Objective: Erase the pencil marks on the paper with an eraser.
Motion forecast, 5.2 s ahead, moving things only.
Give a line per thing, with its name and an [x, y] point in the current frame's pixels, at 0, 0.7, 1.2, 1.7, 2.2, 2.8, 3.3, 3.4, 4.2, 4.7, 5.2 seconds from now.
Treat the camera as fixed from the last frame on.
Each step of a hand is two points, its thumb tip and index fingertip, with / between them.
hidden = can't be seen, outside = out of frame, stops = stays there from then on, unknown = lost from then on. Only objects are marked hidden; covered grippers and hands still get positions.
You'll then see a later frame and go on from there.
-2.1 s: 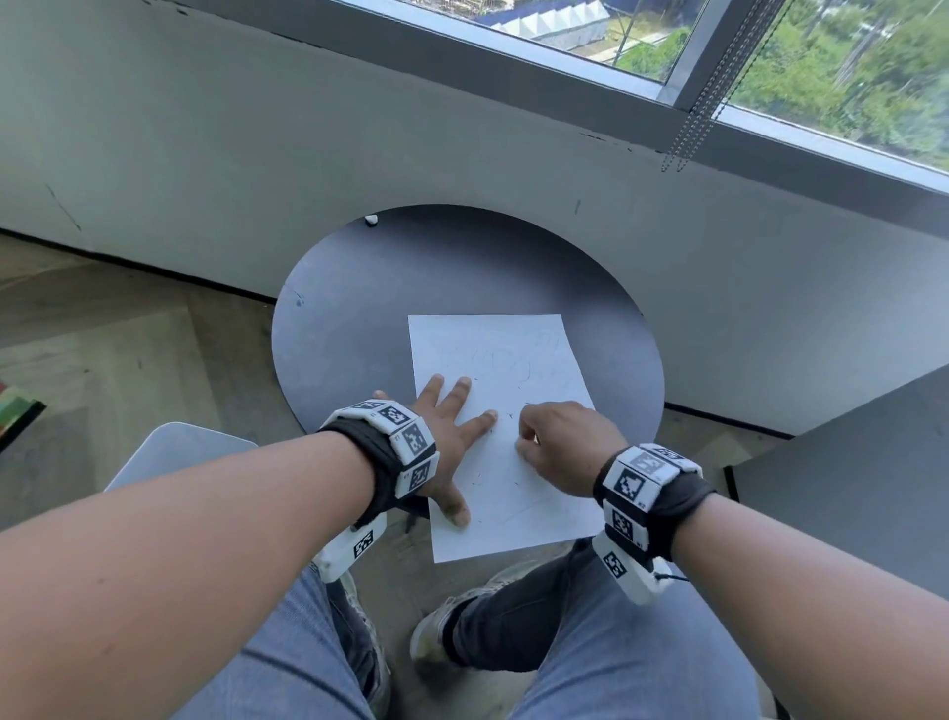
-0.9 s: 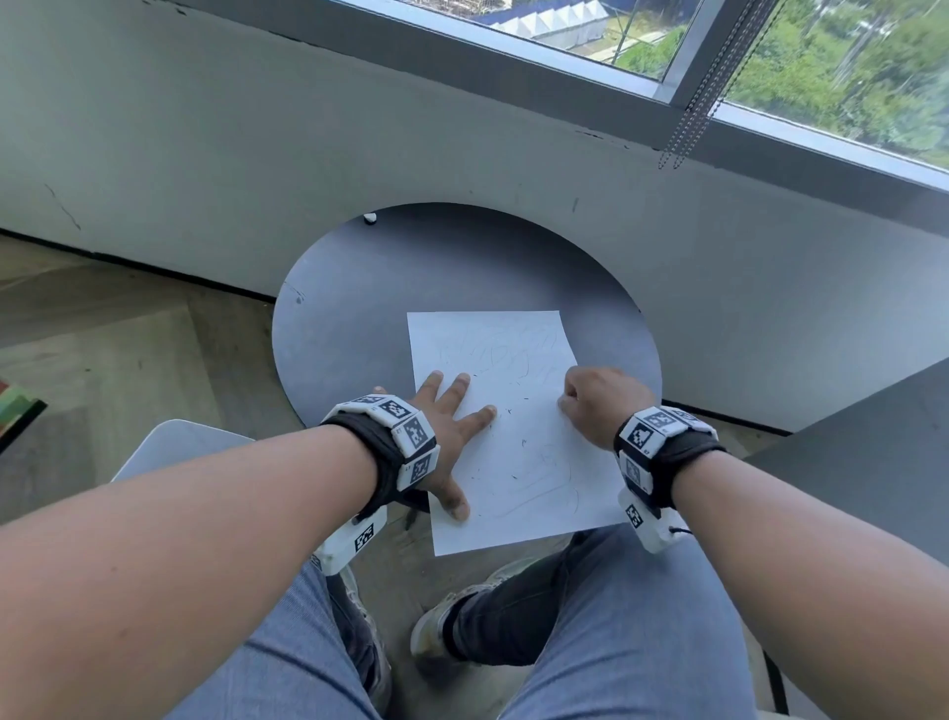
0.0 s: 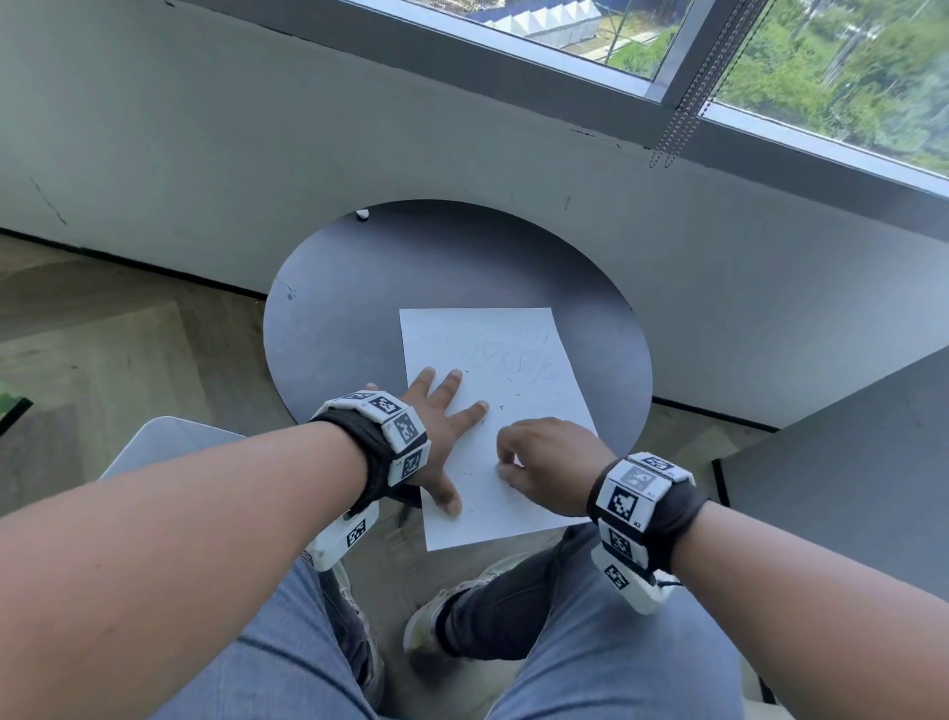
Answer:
white sheet of paper: [497, 414] [486, 403] stops
small white eraser: [512, 460] [554, 419] [529, 428] [513, 438] [510, 442] [531, 416] [529, 445] [559, 419] [504, 479] [518, 470] [545, 446]
right hand: [501, 456]/[512, 460] [553, 417]/[560, 425] [521, 429]/[529, 435] [505, 438]/[514, 442] [507, 442]/[515, 446] [530, 419]/[539, 426] [519, 448]/[529, 453] [553, 420]/[562, 429] [502, 472]/[513, 477] [517, 465]/[527, 471] [550, 438]/[562, 447]

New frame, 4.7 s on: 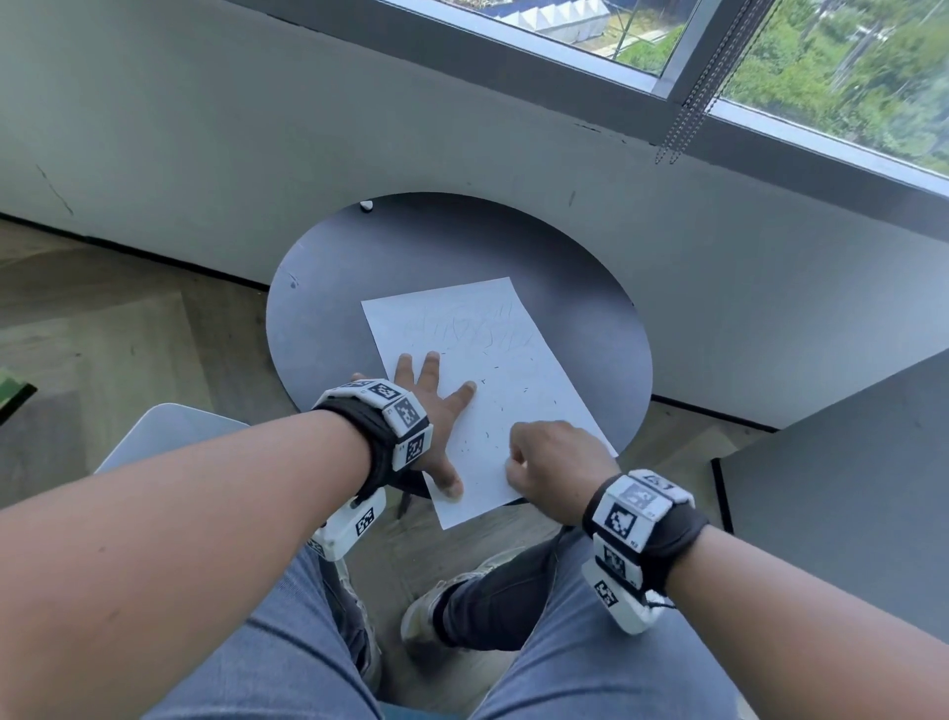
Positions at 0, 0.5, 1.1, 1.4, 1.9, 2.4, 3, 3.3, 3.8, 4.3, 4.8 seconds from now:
white sheet of paper: [480, 387] [480, 387] [479, 387] [464, 379] stops
small white eraser: [517, 460] [545, 438] [546, 439] [536, 443] [539, 437] [524, 418] [510, 455] [554, 419] [549, 432] [545, 420] [552, 425]
left hand: [459, 499]/[471, 379] [459, 498]/[473, 379] [470, 490]/[470, 379] [437, 478]/[453, 372] [467, 483]/[486, 391] [463, 487]/[491, 396] stops
right hand: [517, 456]/[527, 462] [551, 430]/[562, 439] [554, 436]/[562, 443] [528, 440]/[535, 446] [534, 431]/[541, 438] [526, 412]/[533, 417] [501, 448]/[513, 451] [548, 418]/[556, 424] stops

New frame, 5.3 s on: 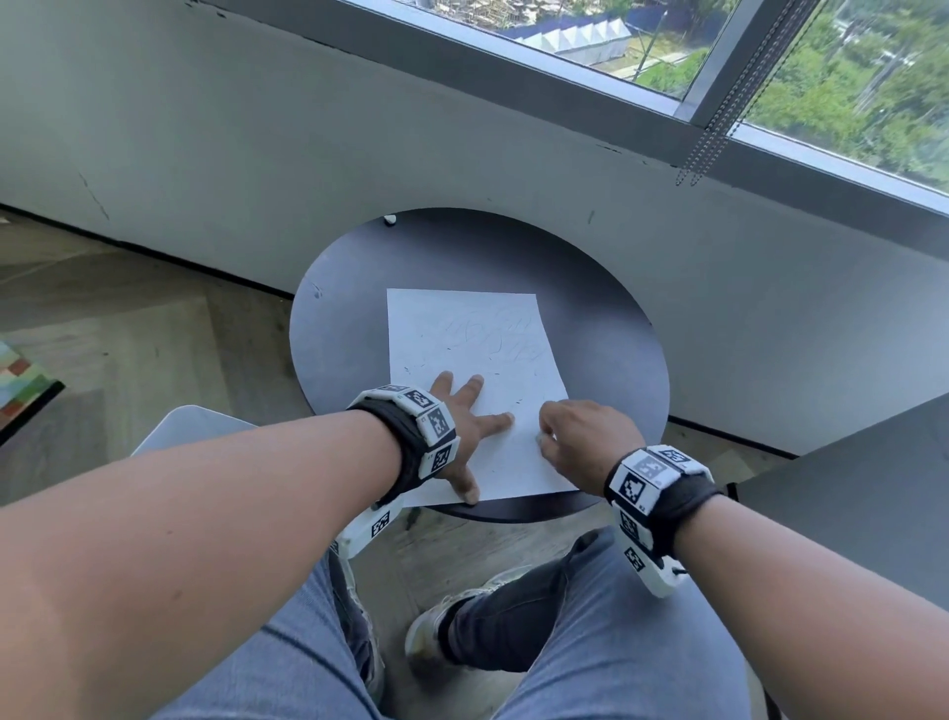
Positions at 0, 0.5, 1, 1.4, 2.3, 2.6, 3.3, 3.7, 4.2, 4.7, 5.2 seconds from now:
white sheet of paper: [476, 389] [476, 391] [464, 402] [462, 402] [462, 402] [462, 402] [462, 402] [463, 419] stops
small white eraser: [547, 435] [580, 422] [557, 455] [567, 433] [568, 449] [535, 473] [545, 414] [526, 472] [547, 394] [542, 420] [535, 457]
left hand: [473, 500]/[510, 414] [466, 501]/[508, 420] [501, 508]/[510, 409] [497, 510]/[508, 410] [498, 511]/[508, 411] [498, 511]/[507, 411] [499, 510]/[502, 406] [502, 513]/[497, 421] [497, 496]/[490, 391] stops
right hand: [543, 430]/[554, 436] [576, 423]/[582, 432] [548, 451]/[557, 459] [565, 432]/[572, 442] [568, 445]/[580, 454] [527, 467]/[538, 471] [541, 411]/[551, 417] [510, 472]/[523, 476] [550, 394]/[555, 402] [535, 416]/[543, 423] [523, 450]/[536, 458]

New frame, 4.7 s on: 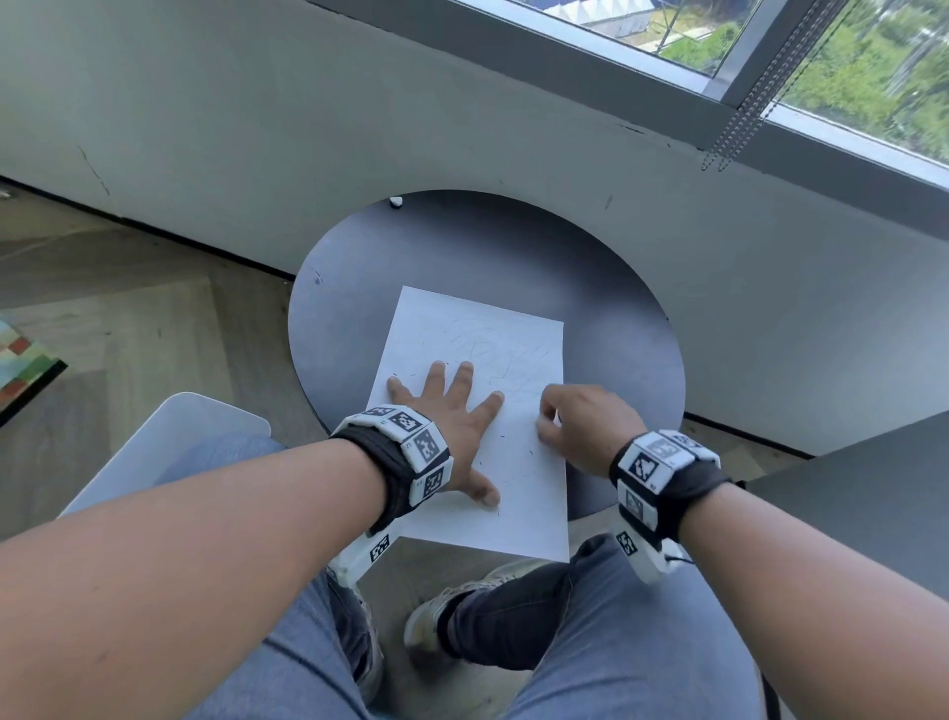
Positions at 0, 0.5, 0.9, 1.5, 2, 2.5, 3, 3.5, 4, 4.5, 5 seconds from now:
white sheet of paper: [469, 414] [469, 414] [469, 414] [483, 446] stops
small white eraser: [550, 420] [542, 459] [542, 435] [562, 382] [506, 440] [536, 413] [537, 407] [553, 368] [550, 360] [546, 361] [558, 386]
left hand: [501, 499]/[497, 387] [503, 500]/[496, 386] [502, 499]/[497, 385] [505, 502]/[491, 419] [474, 489]/[457, 373] stops
right hand: [543, 416]/[552, 423] [529, 453]/[543, 461] [542, 426]/[555, 436] [566, 382]/[571, 392] [501, 435]/[510, 440] [530, 411]/[539, 418] [536, 404]/[544, 412] [559, 368]/[564, 378] [554, 362]/[558, 371] [551, 362]/[557, 373] [556, 388]/[564, 395]

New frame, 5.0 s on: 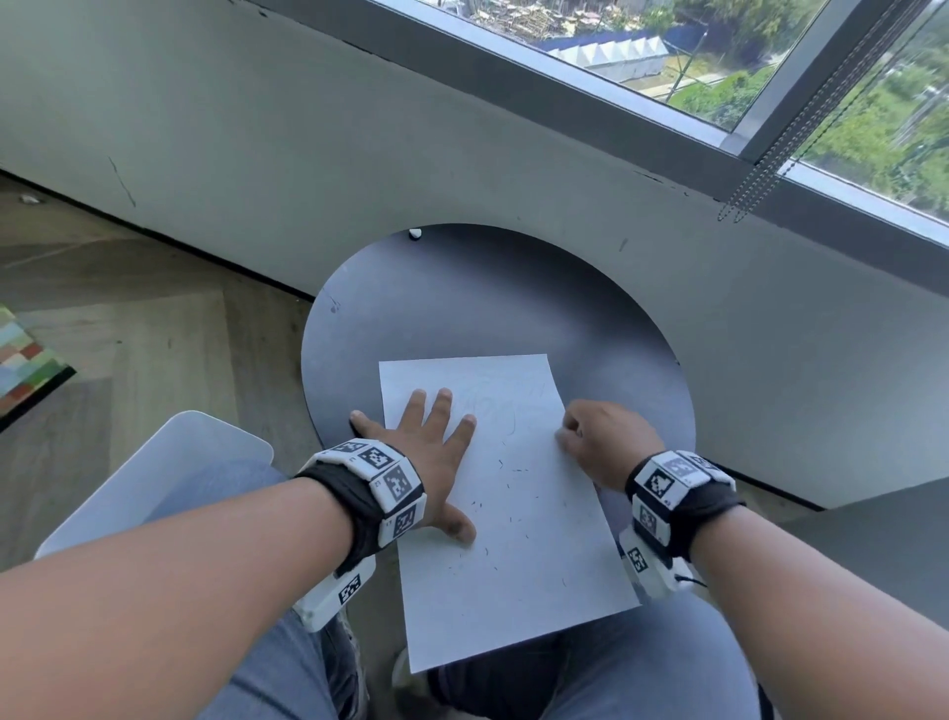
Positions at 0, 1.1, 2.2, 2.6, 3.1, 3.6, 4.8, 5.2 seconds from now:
white sheet of paper: [495, 491] [492, 493] [494, 492] [494, 492] [507, 495] [522, 513] stops
small white eraser: [568, 429] [551, 406] [534, 393] [510, 443] [535, 384] [458, 451] [460, 416] [461, 430]
left hand: [477, 536]/[467, 414] [477, 535]/[468, 415] [479, 534]/[469, 414] [477, 532]/[469, 414] [469, 497]/[453, 419] [454, 489]/[417, 391] [455, 493]/[432, 392] [457, 495]/[440, 394]
right hand: [566, 431]/[573, 439] [546, 405]/[550, 414] [534, 393]/[541, 403] [501, 437]/[512, 444] [534, 385]/[540, 394] [445, 447]/[453, 450] [449, 413]/[460, 416] [451, 425]/[463, 426]

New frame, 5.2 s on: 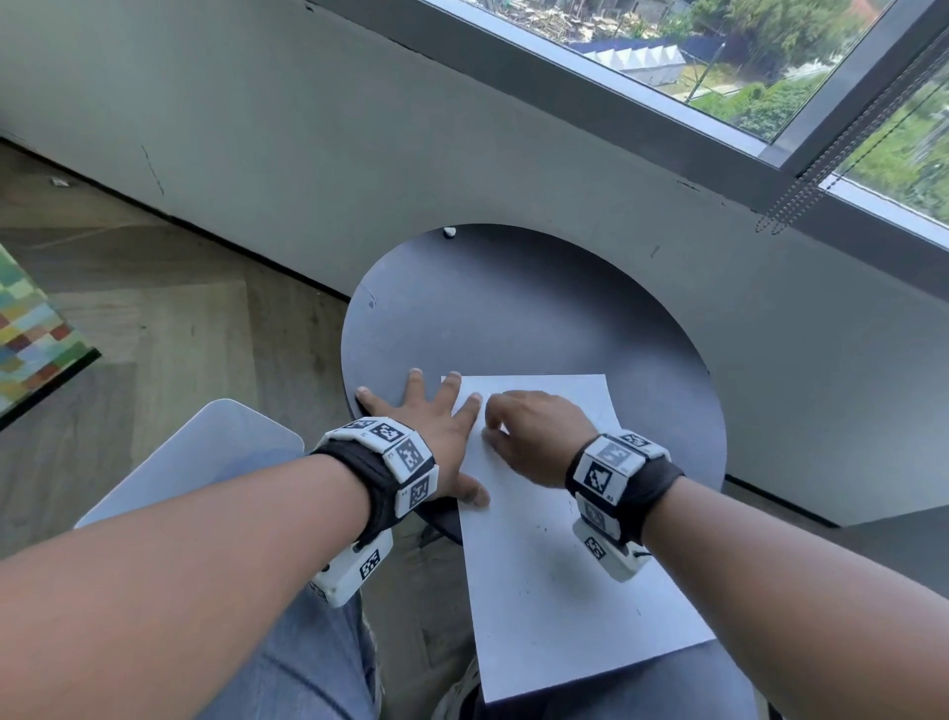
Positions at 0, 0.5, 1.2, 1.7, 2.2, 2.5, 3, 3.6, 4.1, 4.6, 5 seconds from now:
small white eraser: [498, 429] [512, 392] [504, 435] [515, 406] [506, 438] [543, 393] [551, 399] [560, 394] [559, 410] [541, 443] [538, 443]
left hand: [494, 494]/[476, 393] [492, 497]/[482, 397] [490, 498]/[484, 393] [487, 500]/[488, 395] [487, 503]/[491, 397] [488, 503]/[491, 396] [488, 504]/[495, 399] [487, 511]/[498, 401] [489, 512]/[510, 409] [489, 527]/[511, 410] [489, 529]/[508, 409]
right hand: [489, 424]/[499, 426] [512, 391]/[522, 397] [496, 430]/[504, 431] [511, 401]/[519, 408] [502, 434]/[509, 435] [544, 393]/[549, 401] [547, 397]/[554, 405] [560, 395]/[568, 403] [552, 412]/[560, 419] [528, 442]/[537, 447] [533, 437]/[543, 442]

